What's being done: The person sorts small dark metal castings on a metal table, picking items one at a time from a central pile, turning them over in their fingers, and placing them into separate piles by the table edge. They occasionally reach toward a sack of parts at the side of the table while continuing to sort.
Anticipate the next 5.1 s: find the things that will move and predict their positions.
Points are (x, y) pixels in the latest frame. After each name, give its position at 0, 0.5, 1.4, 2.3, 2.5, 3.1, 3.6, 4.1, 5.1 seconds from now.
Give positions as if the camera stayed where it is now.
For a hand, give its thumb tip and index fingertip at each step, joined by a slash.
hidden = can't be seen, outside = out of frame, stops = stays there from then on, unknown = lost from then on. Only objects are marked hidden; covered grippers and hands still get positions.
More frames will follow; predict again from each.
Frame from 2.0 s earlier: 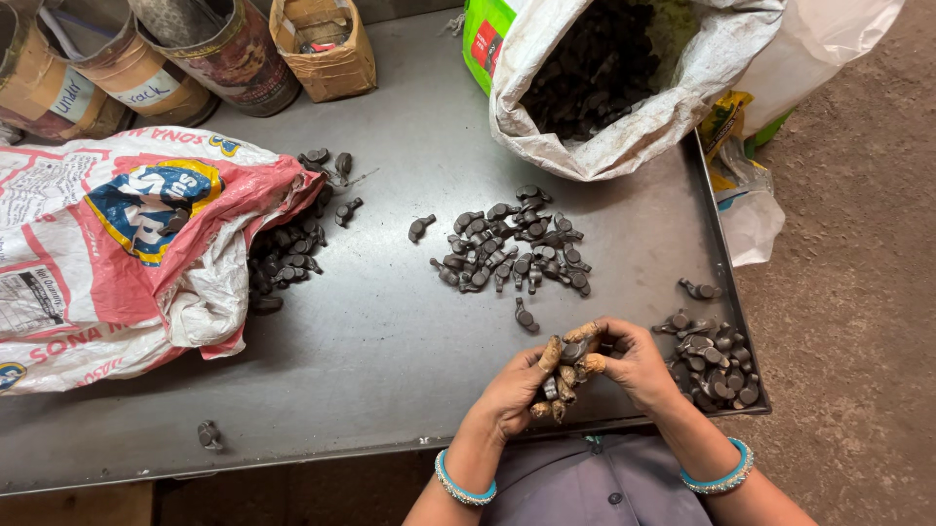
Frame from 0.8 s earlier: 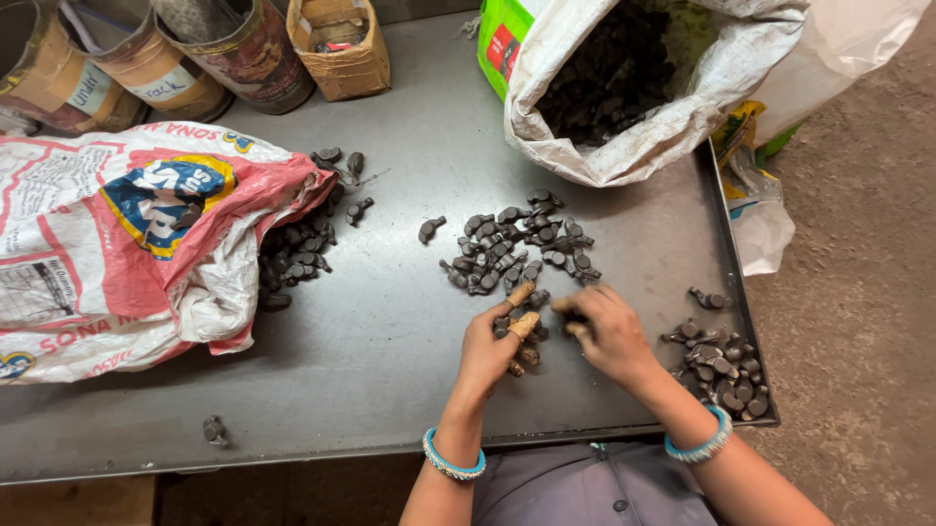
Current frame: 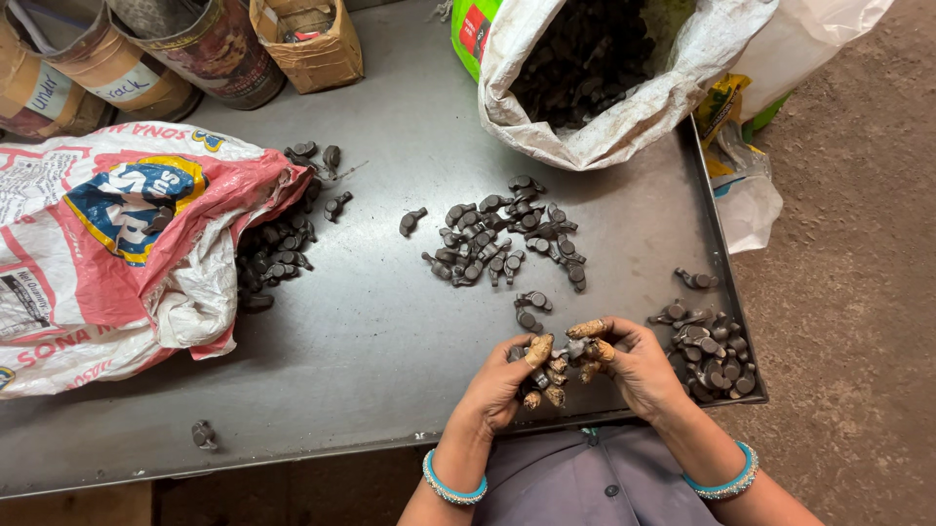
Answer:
handful of dark metal castings: (534, 371) (493, 322) (501, 319) (523, 358) (530, 362) (453, 342) (488, 352) (538, 354) (528, 312)
dark metal casting: (578, 349) (741, 347) hidden hidden hidden hidden hidden hidden hidden
dark metal casting: (528, 320) (528, 320) (528, 320) (560, 337) (553, 337) hidden hidden hidden hidden
few dark metal castings: hidden hidden hidden hidden hidden (537, 331) (586, 323) (586, 332) (592, 311)
left hand: (541, 348)/(542, 337) (515, 311)/(507, 294) (509, 316)/(502, 300) (536, 321)/(546, 342) (532, 316)/(551, 334) (430, 299)/(458, 321) (476, 305)/(500, 326) (515, 302)/(544, 326) (554, 303)/(559, 284)
right hand: (590, 343)/(578, 331) (771, 358)/(793, 359) (579, 328)/(572, 287) (578, 332)/(567, 319) (568, 323)/(564, 318) (543, 340)/(538, 314) (594, 309)/(565, 308) (569, 339)/(567, 319) (594, 315)/(592, 288)

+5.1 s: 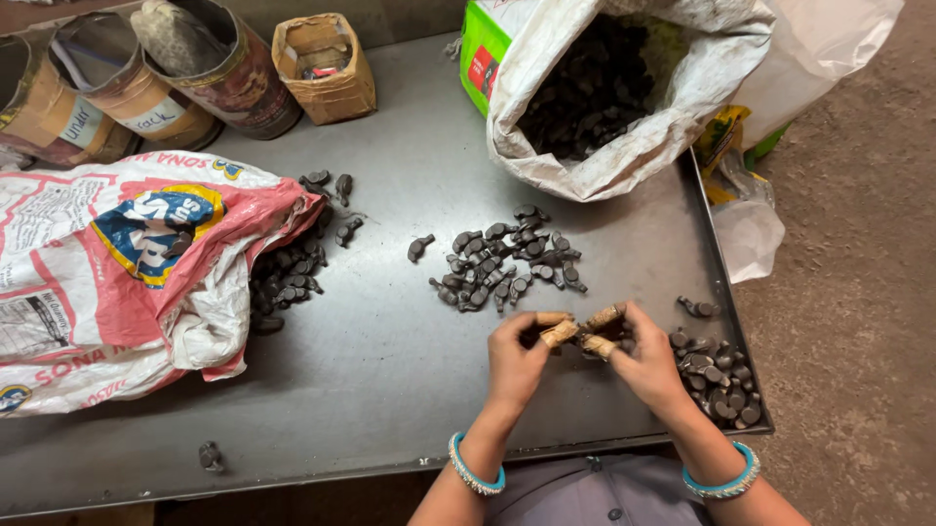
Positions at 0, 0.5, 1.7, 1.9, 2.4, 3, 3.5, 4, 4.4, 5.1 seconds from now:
handful of dark metal castings: (532, 338) (528, 364) hidden hidden (471, 337) (531, 386) (460, 372) (511, 361) (529, 383) (495, 373)
dark metal casting: (420, 247) (420, 247) (444, 269) hidden hidden hidden hidden hidden hidden hidden
few dark metal castings: (597, 338) (582, 361) (596, 339) (604, 352) (604, 350) (582, 327) (590, 322) (600, 357) (590, 317) (568, 365)
left hand: (558, 328)/(563, 310) (547, 348)/(550, 342) (484, 289)/(447, 254) (497, 306)/(466, 268) (501, 326)/(469, 292) (522, 343)/(551, 355) (490, 359)/(470, 342) (538, 349)/(531, 344) (525, 340)/(544, 350) (508, 343)/(515, 337)
right hand: (598, 341)/(596, 314) (598, 347)/(587, 337) (608, 324)/(579, 309) (617, 342)/(583, 328) (620, 354)/(605, 326) (588, 342)/(562, 318) (590, 333)/(590, 309) (614, 352)/(600, 338) (582, 331)/(577, 296) (583, 373)/(567, 340)

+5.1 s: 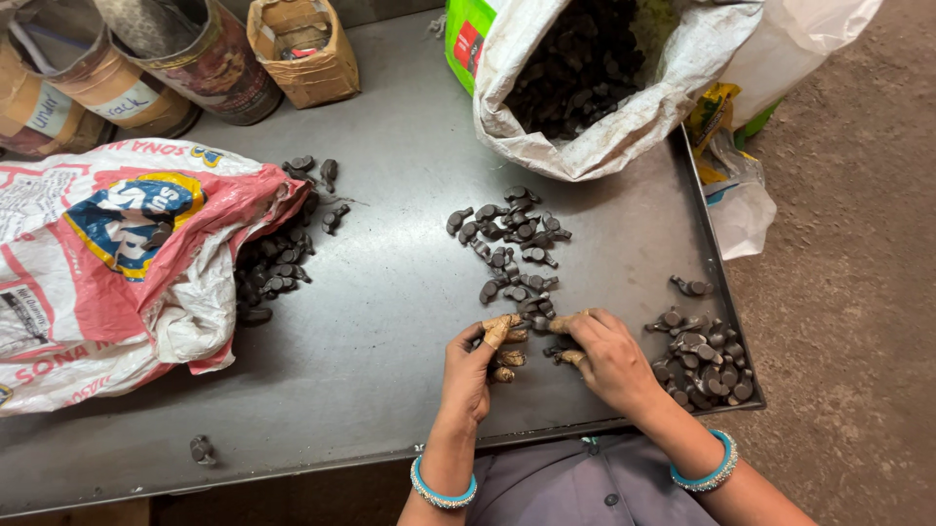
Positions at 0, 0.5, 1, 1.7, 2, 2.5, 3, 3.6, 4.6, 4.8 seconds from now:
handful of dark metal castings: (490, 358) (493, 361) (523, 371) (462, 325) (475, 327) (484, 330) (506, 348) (502, 356) (515, 366) (515, 373)
few dark metal castings: (562, 348) (600, 331) (556, 355) (555, 344) (630, 301) (678, 298) stops
dark metal casting: hidden hidden hidden hidden hidden hidden (576, 326) (599, 329) (591, 335) (586, 339)
left hand: (502, 327)/(508, 321) (500, 325)/(512, 327) (516, 333)/(534, 337) (488, 310)/(474, 282) (503, 312)/(486, 282) (509, 316)/(494, 289) (533, 337)/(521, 307) (522, 343)/(522, 321) (530, 350)/(537, 335) (530, 350)/(537, 337)
right hand: (577, 355)/(560, 323) (614, 324)/(590, 313) (570, 349)/(553, 338) (556, 363)/(560, 326) (615, 312)/(625, 292) (550, 327)/(562, 289) (582, 339)/(603, 313) (612, 325)/(600, 303) (586, 348)/(590, 321) (585, 353)/(587, 326)

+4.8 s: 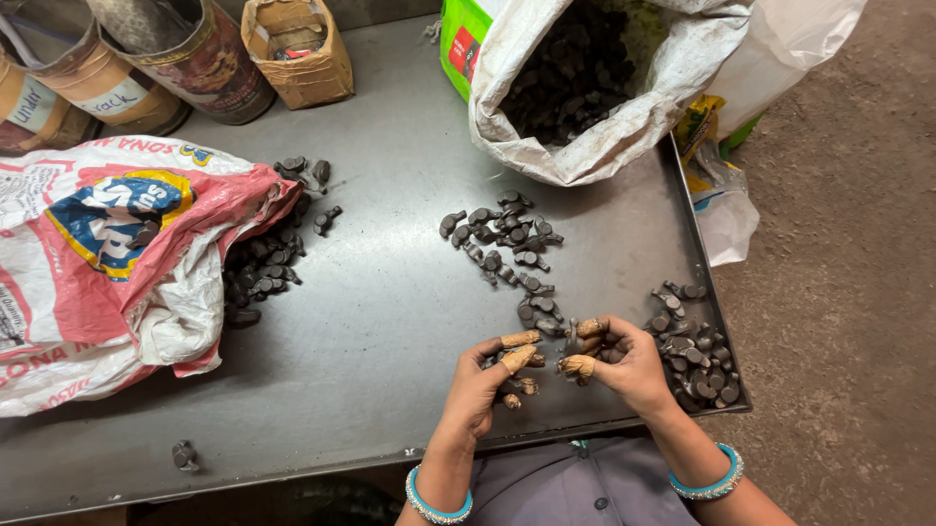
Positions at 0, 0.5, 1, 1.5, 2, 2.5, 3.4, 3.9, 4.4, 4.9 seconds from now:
handful of dark metal castings: (506, 377) (522, 377) (481, 367) (492, 363) (508, 369) (543, 266) hidden hidden hidden hidden
small bunch of dark metal castings: hidden hidden hidden hidden hidden hidden hidden (529, 372) (456, 300) (480, 328)
dark metal casting: hidden (551, 304) (587, 326) (585, 333) (576, 337) (607, 318) (562, 334) (557, 342) hidden hidden
dark metal casting: hidden hidden hidden hidden hidden hidden (529, 309) (529, 309) (513, 319) (558, 331)
left hand: (521, 354)/(528, 341) (511, 338)/(540, 342) (475, 330)/(500, 328) (486, 326)/(510, 325) (500, 338)/(523, 338) (530, 221)/(545, 213) (529, 342)/(532, 329) (532, 346)/(531, 336) (487, 279)/(483, 274) (495, 258)/(462, 217)
right hand: (575, 357)/(577, 331) (553, 317)/(560, 292) (592, 330)/(618, 316) (597, 331)/(590, 309) (592, 329)/(568, 319) (589, 318)/(593, 303) (584, 331)/(588, 311) (576, 331)/(557, 322) (536, 326)/(509, 309) (579, 330)/(565, 313)

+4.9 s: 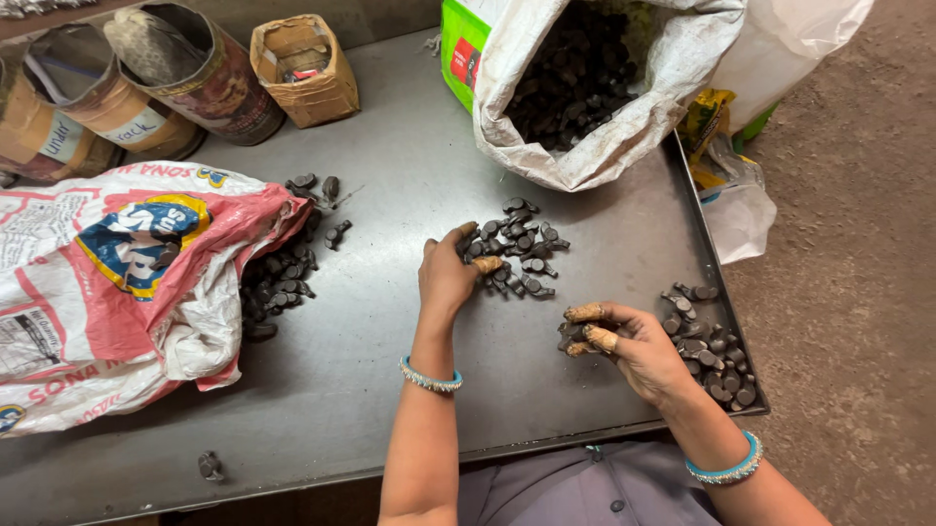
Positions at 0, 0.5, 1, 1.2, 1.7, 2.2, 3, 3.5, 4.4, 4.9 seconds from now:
small bunch of dark metal castings: (491, 334) (518, 362) (542, 397) (540, 394) (507, 374) (500, 340) (523, 379) (531, 380) (540, 383) (518, 353)
dark metal casting: (570, 335) (576, 345) (577, 357) (579, 364) (578, 312) (809, 333) hidden hidden hidden hidden
dark metal casting: hidden hidden hidden hidden hidden hidden (542, 329) (567, 345) (577, 350) (634, 345)
left hand: (504, 264)/(470, 225) (558, 360)/(539, 342) (552, 360)/(565, 370) (543, 350)/(563, 371) (514, 337)/(517, 342) (516, 339)/(503, 327) (522, 338)/(538, 352) (539, 346)/(546, 352) (541, 338)/(553, 357) (546, 339)/(542, 342)
right hand: (591, 334)/(576, 317) (595, 344)/(582, 327) (592, 349)/(575, 339) (585, 355)/(572, 347) (568, 322)/(573, 297) (811, 344)/(835, 336) (606, 339)/(597, 306) (589, 349)/(588, 325) (596, 350)/(579, 336) (650, 345)/(642, 331)

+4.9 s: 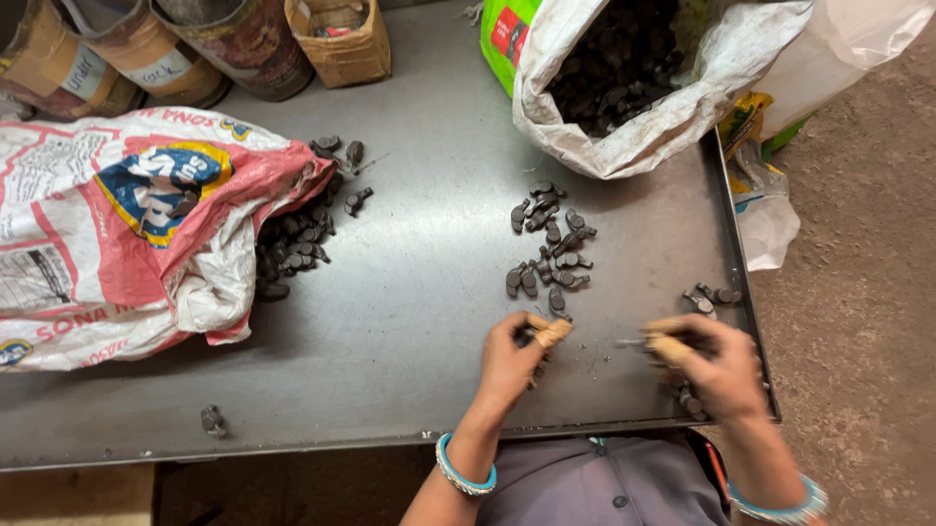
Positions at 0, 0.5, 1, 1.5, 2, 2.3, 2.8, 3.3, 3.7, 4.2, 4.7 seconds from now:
small bunch of dark metal castings: (525, 339) (527, 341) (529, 343) (532, 346) (544, 368) (540, 370) (544, 376) (548, 380) (536, 355) (522, 324) (514, 336)
dark metal casting: hidden hidden hidden hidden (559, 308) (559, 308) (559, 308) (559, 308) (559, 308) (559, 308) (591, 322)
left hand: (555, 329)/(550, 331) (536, 298)/(511, 259) (524, 298)/(509, 264) (567, 339)/(554, 321) (565, 343)/(568, 344) (567, 350)/(564, 348) (573, 359)/(569, 351) (579, 365)/(575, 362) (546, 332)/(527, 302) (543, 333)/(528, 306) (543, 342)/(532, 322)
right hand: (660, 345)/(653, 330) (835, 393)/(856, 395) (572, 308)/(545, 291) (601, 349)/(610, 321) (612, 333)/(603, 319) (610, 339)/(599, 322) (612, 339)/(599, 322) (609, 350)/(597, 330) (825, 400)/(827, 385) (590, 337)/(596, 300) (603, 325)/(597, 298)

